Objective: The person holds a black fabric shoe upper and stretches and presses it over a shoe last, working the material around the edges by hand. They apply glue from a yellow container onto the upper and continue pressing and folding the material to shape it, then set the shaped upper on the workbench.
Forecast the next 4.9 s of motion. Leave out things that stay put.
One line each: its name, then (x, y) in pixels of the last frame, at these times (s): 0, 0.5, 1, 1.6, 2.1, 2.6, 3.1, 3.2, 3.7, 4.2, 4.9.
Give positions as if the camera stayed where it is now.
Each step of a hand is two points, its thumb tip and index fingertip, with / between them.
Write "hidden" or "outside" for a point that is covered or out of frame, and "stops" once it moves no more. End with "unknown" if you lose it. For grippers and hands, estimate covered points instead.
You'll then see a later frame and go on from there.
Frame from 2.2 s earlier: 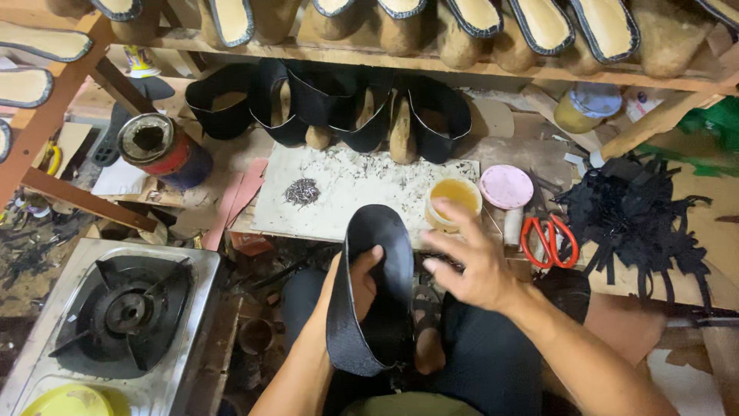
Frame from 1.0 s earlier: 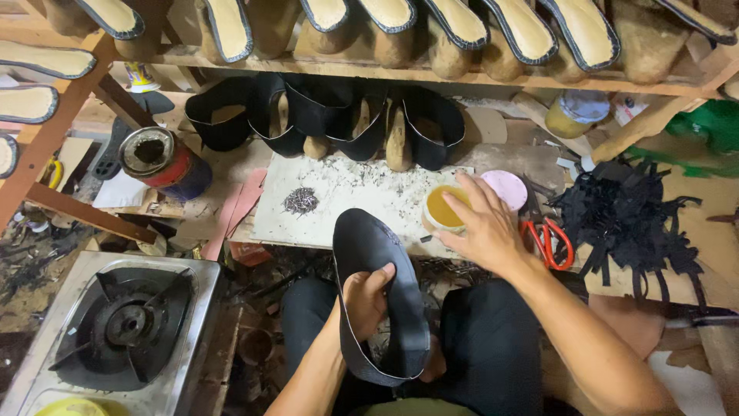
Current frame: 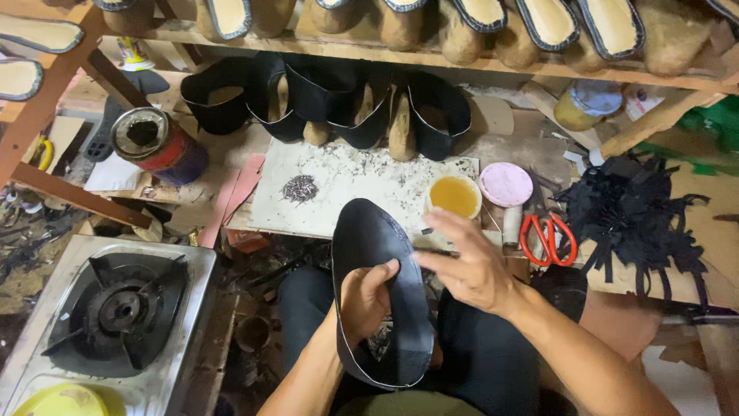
black fabric shoe upper: (382, 291) (356, 291) (364, 288) (368, 270) (359, 259) (361, 249) (329, 255) (333, 257) (371, 205) (365, 163) (240, 96)
left hand: (391, 260)/(405, 281) (376, 274)/(388, 284) (394, 270)/(408, 281) (399, 268)/(408, 274) (392, 264)/(408, 259) (396, 259)/(411, 251) (369, 240)/(377, 232) (368, 239)/(374, 235) (401, 311)/(408, 295) outside/(392, 414) (351, 282)/(339, 294)
right hand: (437, 268)/(415, 258) (451, 235)/(457, 205) (430, 283)/(408, 270) (423, 292)/(419, 264) (435, 290)/(413, 284) (438, 301)/(417, 300) (399, 317)/(427, 241) (396, 305)/(427, 234) (434, 232)/(460, 178) (430, 187)/(453, 135) (259, 86)/(290, 33)

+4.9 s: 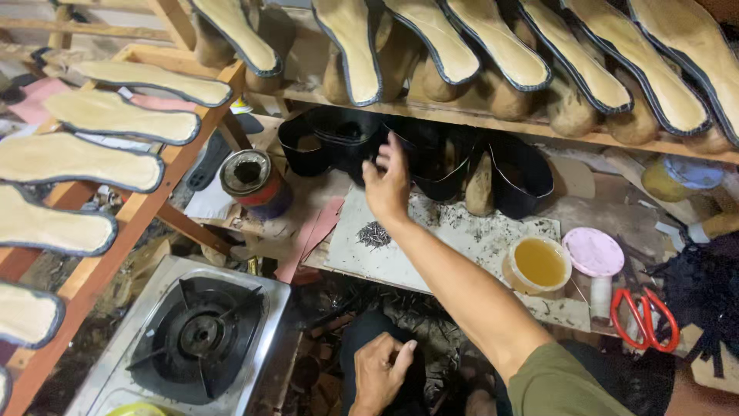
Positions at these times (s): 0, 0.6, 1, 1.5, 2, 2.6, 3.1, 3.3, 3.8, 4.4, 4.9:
stack of black shoe uppers: hidden hidden hidden outside outside outside outside outside outside (443, 275) (463, 276)
left hand: (412, 342)/(397, 354) (390, 349)/(387, 354) (351, 340)/(339, 343) outside outside outside outside outside outside (426, 396)/(432, 382) (446, 379)/(449, 326)
right hand: (357, 140)/(393, 95) (470, 347)/(481, 313) outside outside outside outside outside outside outside (466, 331)/(465, 291) outside/(485, 395)

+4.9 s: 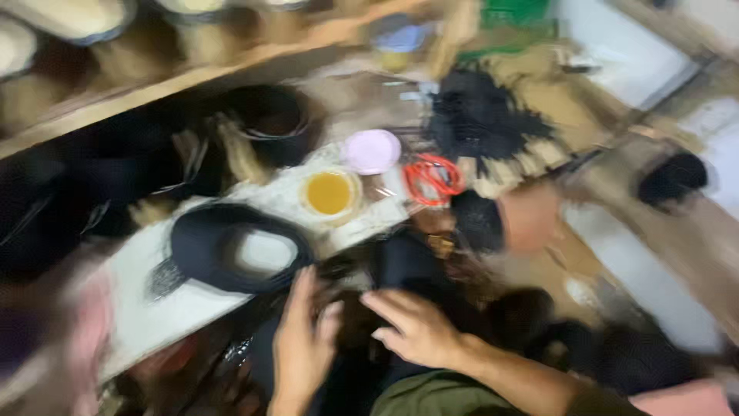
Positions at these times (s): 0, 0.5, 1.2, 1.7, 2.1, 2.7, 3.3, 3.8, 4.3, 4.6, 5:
black fabric shoe upper: hidden hidden hidden (243, 248) (237, 319) (346, 356) (328, 355) (313, 365) (307, 352) (290, 362) (292, 333)
black mug: (672, 179) (672, 179) (665, 181) (633, 147) hidden hidden hidden hidden hidden hidden hidden
left hand: (333, 310)/(306, 271) (288, 295)/(243, 267) (298, 301)/(272, 280) (292, 303)/(289, 306) (280, 331)/(270, 325) (350, 300)/(351, 297) (381, 306)/(356, 314) (347, 335)/(342, 306) (346, 324)/(326, 303) (338, 322)/(315, 305) (337, 311)/(319, 287)
right hand: (379, 333)/(368, 293) (537, 263)/(551, 246) (678, 186)/(717, 176) (634, 159)/(669, 142) unknown

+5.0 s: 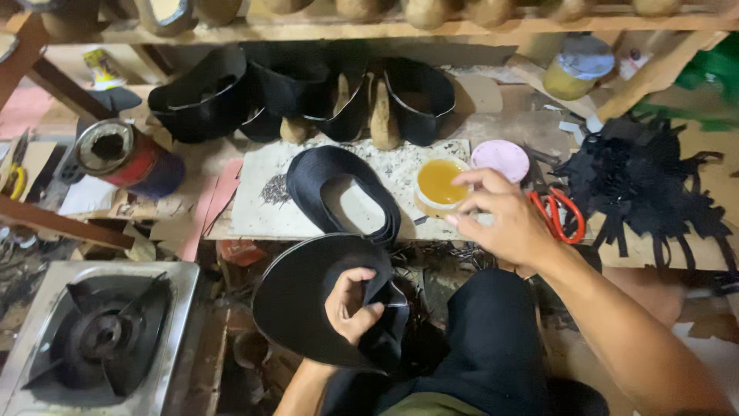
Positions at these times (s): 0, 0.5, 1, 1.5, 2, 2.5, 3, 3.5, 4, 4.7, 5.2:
black fabric shoe upper: (330, 303) (355, 282) (358, 287) (326, 299) (328, 319) (357, 333) (365, 338) (343, 337) (387, 335) (294, 349) (301, 336)
left hand: (379, 308)/(374, 276) (401, 308)/(401, 276) (391, 307)/(390, 273) (358, 302)/(350, 268) (358, 300)/(352, 265) (397, 292)/(383, 251) (392, 292)/(378, 249) (373, 289)/(356, 249) (387, 294)/(369, 269) (370, 310)/(372, 302) (371, 293)/(380, 288)
right hand: (451, 229)/(460, 220) (450, 293)/(415, 286) (446, 310)/(408, 296) (441, 284)/(424, 273) (453, 220)/(462, 199) (437, 305)/(410, 283) (434, 319)/(407, 298) (442, 303)/(424, 281) (402, 303)/(407, 255) (433, 223)/(446, 187) (428, 293)/(413, 274)

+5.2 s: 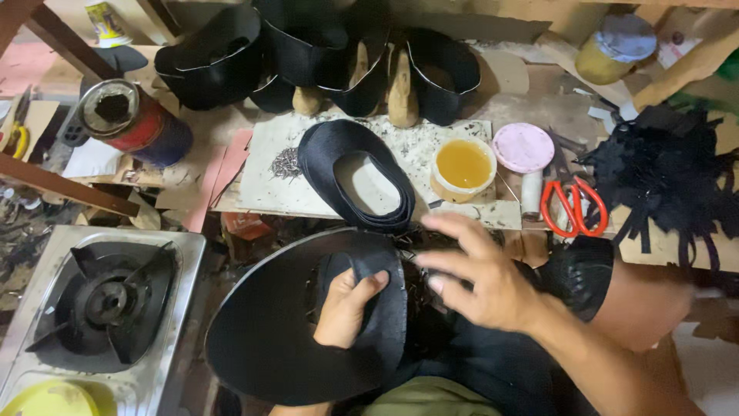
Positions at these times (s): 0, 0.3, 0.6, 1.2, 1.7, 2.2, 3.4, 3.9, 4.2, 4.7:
black fabric shoe upper: (307, 317) (347, 321) (335, 329) (297, 315) (328, 313) (351, 327) (377, 322) (348, 312) (351, 310) (381, 314)
left hand: (381, 278)/(389, 274) (406, 286)/(421, 280) (402, 279)/(414, 273) (382, 281)/(386, 277) (393, 270)/(401, 273) (389, 257)/(397, 256) (382, 245)/(388, 234) (348, 235)/(347, 224) (342, 235)/(348, 224) (381, 243)/(386, 235)
right hand: (441, 282)/(427, 261) (442, 278)/(416, 259) (451, 296)/(421, 289) (454, 210)/(465, 171) (440, 289)/(421, 269) (448, 298)/(420, 291) (431, 275)/(406, 261) (451, 202)/(462, 164) (463, 203)/(470, 185) (432, 252)/(399, 237)

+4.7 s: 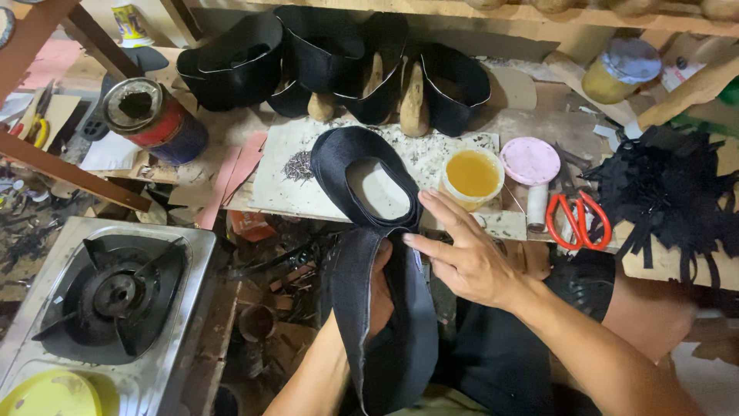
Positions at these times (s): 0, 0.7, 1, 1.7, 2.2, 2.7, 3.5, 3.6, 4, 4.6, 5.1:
black fabric shoe upper: (383, 318) (352, 314) (342, 326) (365, 321) (358, 304) (347, 302) (359, 290) (334, 285) (336, 321) (361, 321) (347, 312)
left hand: (387, 248)/(391, 240) (373, 268)/(391, 268) (366, 290)/(375, 279) (391, 277)/(407, 260) (373, 265)/(388, 256) (380, 291)/(391, 304) (385, 278)/(401, 294) (367, 273)/(381, 283) (377, 302)/(390, 304) (404, 319)/(420, 313) (390, 300)/(405, 294)
right hand: (436, 259)/(406, 242) (453, 225)/(455, 192) (468, 210)/(478, 190) (445, 308)/(421, 301) (435, 312)/(424, 279) (464, 215)/(474, 190) (453, 301)/(430, 295) (455, 298)/(431, 291) (461, 215)/(471, 174) (455, 303)/(424, 293) (447, 304)/(428, 295)

